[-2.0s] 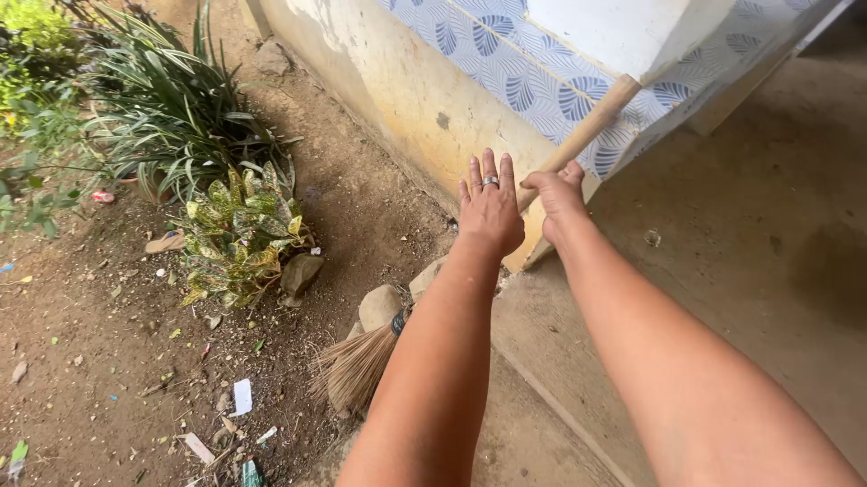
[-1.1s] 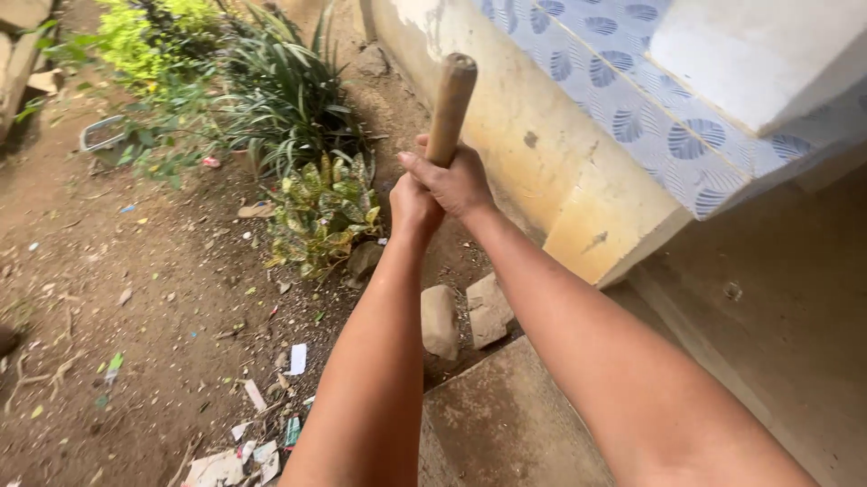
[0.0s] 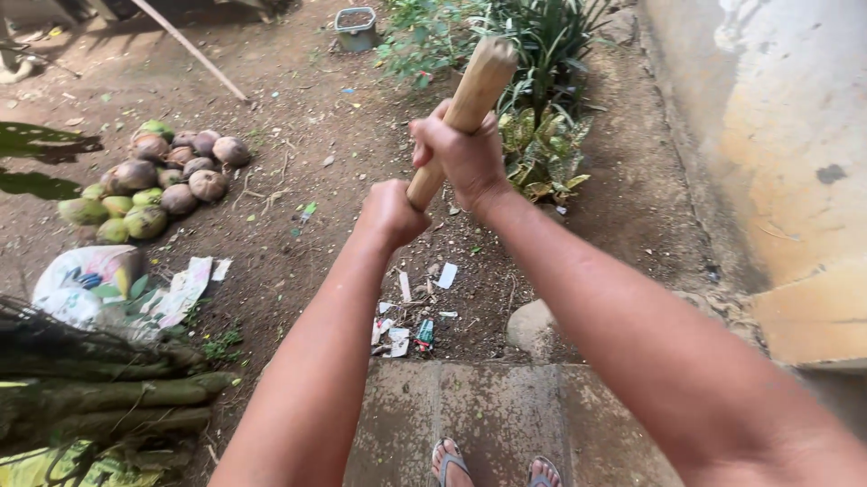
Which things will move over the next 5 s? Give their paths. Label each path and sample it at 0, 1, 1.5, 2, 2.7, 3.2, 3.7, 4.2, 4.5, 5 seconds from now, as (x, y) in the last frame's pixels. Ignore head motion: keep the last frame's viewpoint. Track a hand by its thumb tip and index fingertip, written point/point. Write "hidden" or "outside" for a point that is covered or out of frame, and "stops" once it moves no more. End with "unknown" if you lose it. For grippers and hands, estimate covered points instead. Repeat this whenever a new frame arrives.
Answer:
stick broom with wooden handle: (420, 196) (423, 188) (452, 200) (336, 256) (297, 286) (272, 288) (235, 284) (301, 317) (360, 295) (288, 357)
left hand: (424, 220)/(414, 205) (435, 155)/(432, 141) (464, 118)/(459, 132) (335, 192)/(332, 206) (294, 244)/(294, 238) (240, 254)/(243, 251) (181, 232)/(183, 227) (298, 275)/(294, 275) (344, 252)/(341, 263) (266, 332)/(266, 339)
right hand: (417, 124)/(425, 133) (386, 199)/(395, 128) (445, 225)/(438, 201) (314, 267)/(326, 248) (279, 292)/(282, 279) (260, 283)/(270, 275) (220, 307)/(225, 290) (288, 287)/(298, 265) (346, 292)/(359, 264) (271, 349)/(285, 321)

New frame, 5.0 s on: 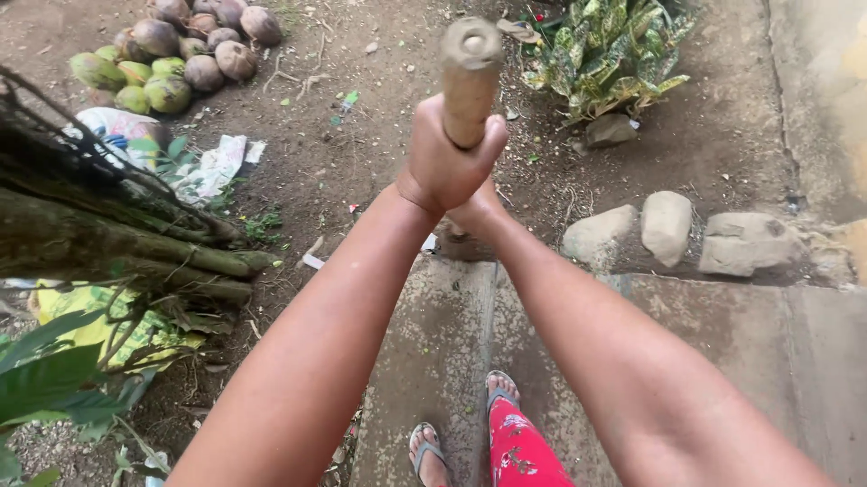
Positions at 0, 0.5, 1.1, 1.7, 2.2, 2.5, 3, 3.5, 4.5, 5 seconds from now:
stick broom with wooden handle: (463, 183) (414, 177) (354, 178) (367, 171) (418, 186) (410, 135) (414, 150) (336, 141) (347, 223) (322, 191)
left hand: (500, 121)/(488, 134) (429, 128)/(425, 113) (323, 119)/(312, 86) (362, 75)/(346, 10) (441, 111)/(430, 107) (439, 44)/(426, 16) (437, 111)/(429, 82) (339, 69)/(331, 64) (350, 194)/(339, 179) (315, 119)/(287, 80)
right hand: (417, 187)/(430, 162) (382, 158)/(387, 144) (327, 184)/(324, 175) (328, 226)/(330, 202) (382, 181)/(387, 148) (354, 163)/(354, 145) (381, 175)/(377, 162) (305, 178)/(298, 159) (314, 228)/(315, 224) (292, 239)/(274, 218)

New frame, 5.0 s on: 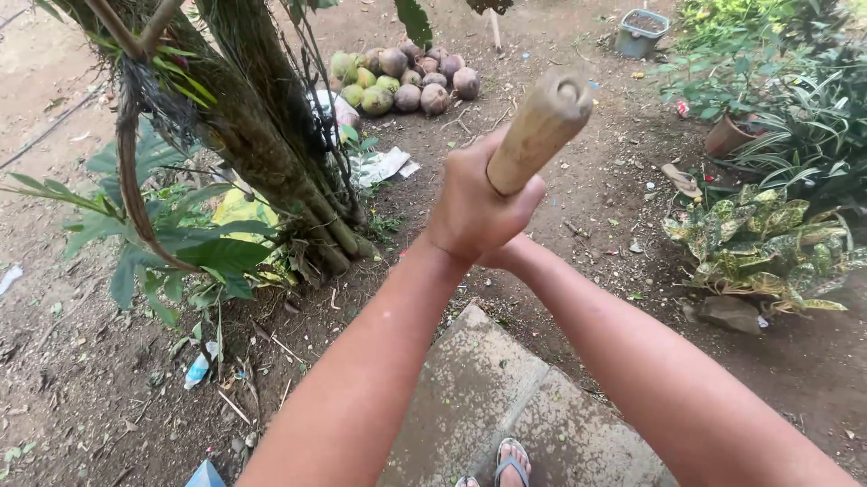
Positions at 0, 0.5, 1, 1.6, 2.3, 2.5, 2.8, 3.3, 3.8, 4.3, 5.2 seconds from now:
stick broom with wooden handle: (490, 223) (495, 254) (585, 218) (578, 208) (716, 230) (710, 203) (828, 161) (828, 200) (866, 146) (845, 187) (685, 113)
left hand: (537, 176)/(533, 143) (531, 223)/(532, 206) (635, 180)/(633, 151) (633, 167)/(641, 136) (775, 202)/(772, 193) (789, 169)/(793, 152) outside outside outside outside (763, 61)/(770, 45)
right hand: (437, 244)/(433, 221) (448, 280)/(443, 260) (528, 224)/(531, 201) (522, 214)/(527, 198) (666, 237)/(672, 223) (646, 212)/(650, 204) (712, 184)/(714, 179) (772, 204)/(780, 192) (771, 177)/(780, 169) (792, 201)/(805, 191) (625, 137)/(629, 126)

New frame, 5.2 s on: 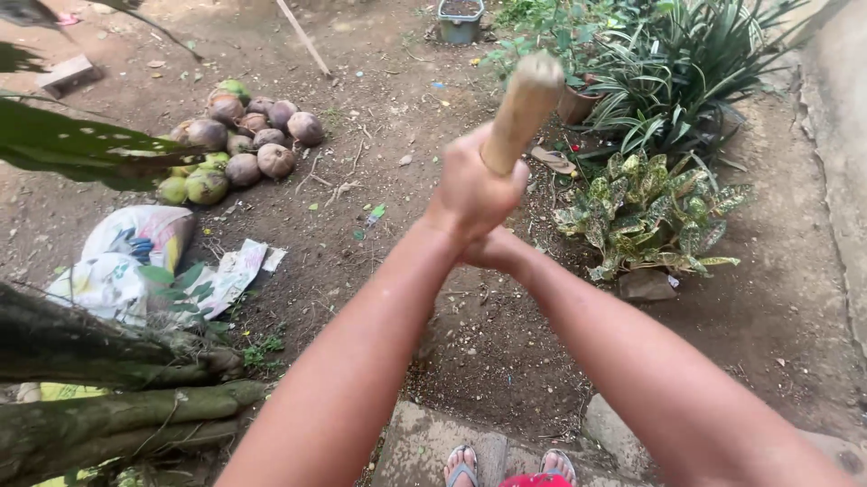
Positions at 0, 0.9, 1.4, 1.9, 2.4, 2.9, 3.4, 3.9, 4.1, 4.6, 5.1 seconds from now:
stick broom with wooden handle: (474, 216) (381, 209) (567, 120) (590, 135) (631, 109) (587, 70) (524, 114) (616, 36) (677, 25) (690, 51) outside
left hand: (520, 162)/(520, 139) (401, 178)/(370, 144) (569, 154)/(551, 146) (582, 166)/(570, 155) (630, 126)/(622, 126) (572, 104)/(560, 105) (516, 141)/(506, 141) (603, 64)/(594, 61) (682, 45)/(670, 25) (680, 71)/(676, 61) (688, 22)/(676, 29)
right hand: (432, 244)/(432, 226) (353, 182)/(355, 168) (556, 13)/(572, 33) (594, 87)/(610, 94) (627, 72)/(642, 73) outside (534, 70)/(550, 65) outside outside (700, 26)/(706, 24) outside

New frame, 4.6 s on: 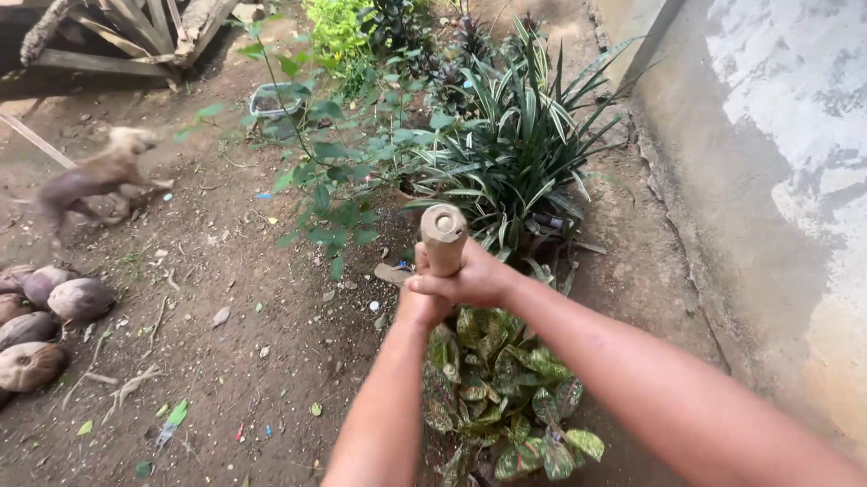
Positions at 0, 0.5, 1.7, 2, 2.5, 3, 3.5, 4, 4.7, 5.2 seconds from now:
stick broom with wooden handle: (440, 277) (415, 222) (430, 226) (417, 198) (482, 221) (447, 229) (340, 276) (282, 282) (373, 304) (205, 361)
left hand: (453, 277)/(449, 257) (437, 226)/(429, 229) (439, 211)/(445, 206) (430, 211)/(422, 205) (485, 242)/(482, 237) (462, 238)/(453, 226) (371, 252)/(356, 242) (299, 295)/(294, 285) (395, 296)/(390, 290) (252, 358)/(248, 350)
right hand: (414, 288)/(425, 278) (371, 195)/(386, 190) (408, 222)/(424, 221) (389, 177)/(407, 174) (472, 185)/(485, 187) (427, 216)/(439, 215) (321, 273)/(322, 260) (255, 250)/(274, 242) (334, 318)/(351, 306) (107, 355)/(135, 337)

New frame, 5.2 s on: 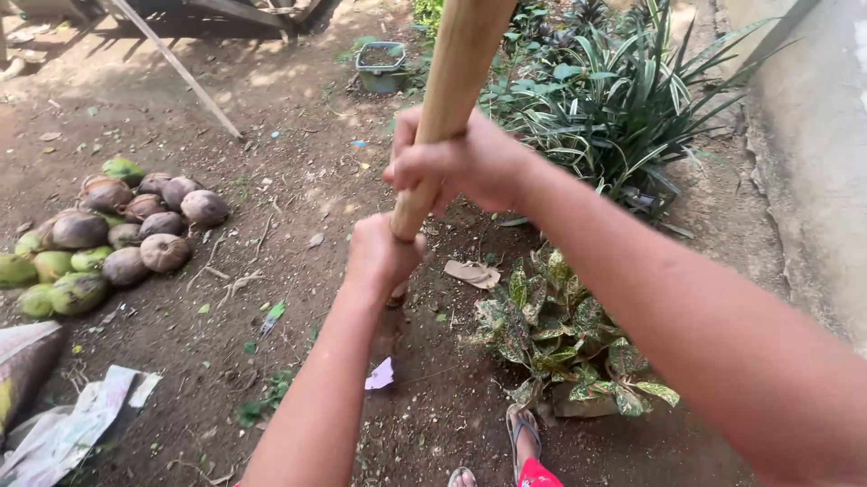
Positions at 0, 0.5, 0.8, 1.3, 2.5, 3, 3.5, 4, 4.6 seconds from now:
stick broom with wooden handle: (408, 219) (384, 295) (410, 243) (394, 325) outside outside outside outside outside
purple paper scrap: (379, 375) (379, 375) (379, 375) (379, 375) (379, 375) outside hidden hidden outside
left hand: (416, 240)/(409, 234) (396, 299)/(387, 295) (426, 253)/(416, 250) (422, 317)/(404, 279) outside outside outside outside outside
right hand: (397, 170)/(408, 165) (365, 303)/(381, 291) (370, 217)/(386, 205) (359, 341)/(365, 322) outside outside outside unknown

